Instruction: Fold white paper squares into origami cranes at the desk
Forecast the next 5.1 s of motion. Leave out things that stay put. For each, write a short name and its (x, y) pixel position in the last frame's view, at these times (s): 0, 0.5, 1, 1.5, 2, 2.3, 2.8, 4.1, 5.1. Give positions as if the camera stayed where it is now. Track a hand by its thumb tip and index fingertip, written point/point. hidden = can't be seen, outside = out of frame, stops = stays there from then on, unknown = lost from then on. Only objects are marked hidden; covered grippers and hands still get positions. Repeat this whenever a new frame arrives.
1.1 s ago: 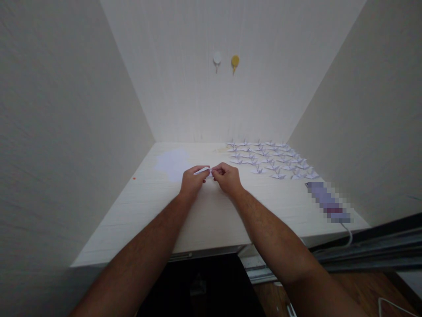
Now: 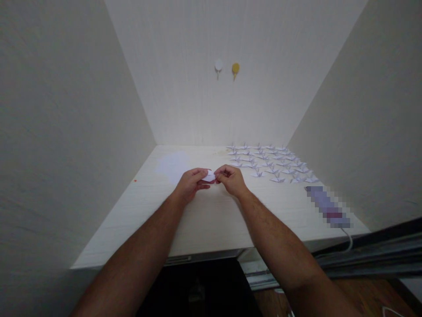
right hand: (216, 175)/(216, 175) (217, 172)/(218, 173) (218, 171)/(219, 173) (216, 171)/(218, 166) (215, 175)/(217, 169) (215, 177)/(217, 173) (214, 177)/(214, 175) stops

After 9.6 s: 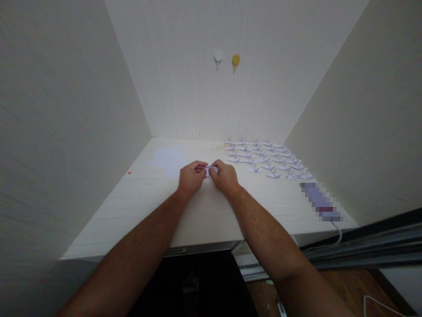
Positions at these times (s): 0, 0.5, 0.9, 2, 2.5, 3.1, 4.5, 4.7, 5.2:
left hand: (205, 170)/(208, 164) (203, 169)/(206, 165) (206, 169)/(208, 162) (207, 163)/(205, 161) (206, 166)/(200, 161) (207, 166)/(204, 165) (208, 167)/(204, 170) (205, 168)/(202, 169) (203, 167)/(202, 164)

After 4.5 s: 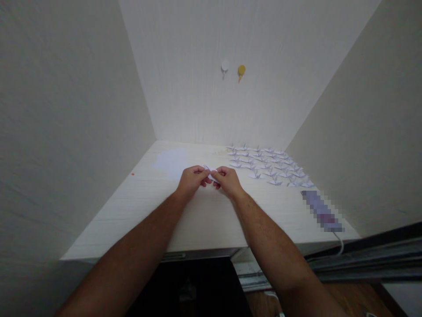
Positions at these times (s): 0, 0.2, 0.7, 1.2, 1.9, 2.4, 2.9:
left hand: (211, 171)/(207, 174) (208, 172)/(205, 173) (206, 171)/(205, 168) (205, 170)/(206, 168) (209, 170)/(206, 173) (208, 169)/(206, 171) (201, 164)/(202, 168)

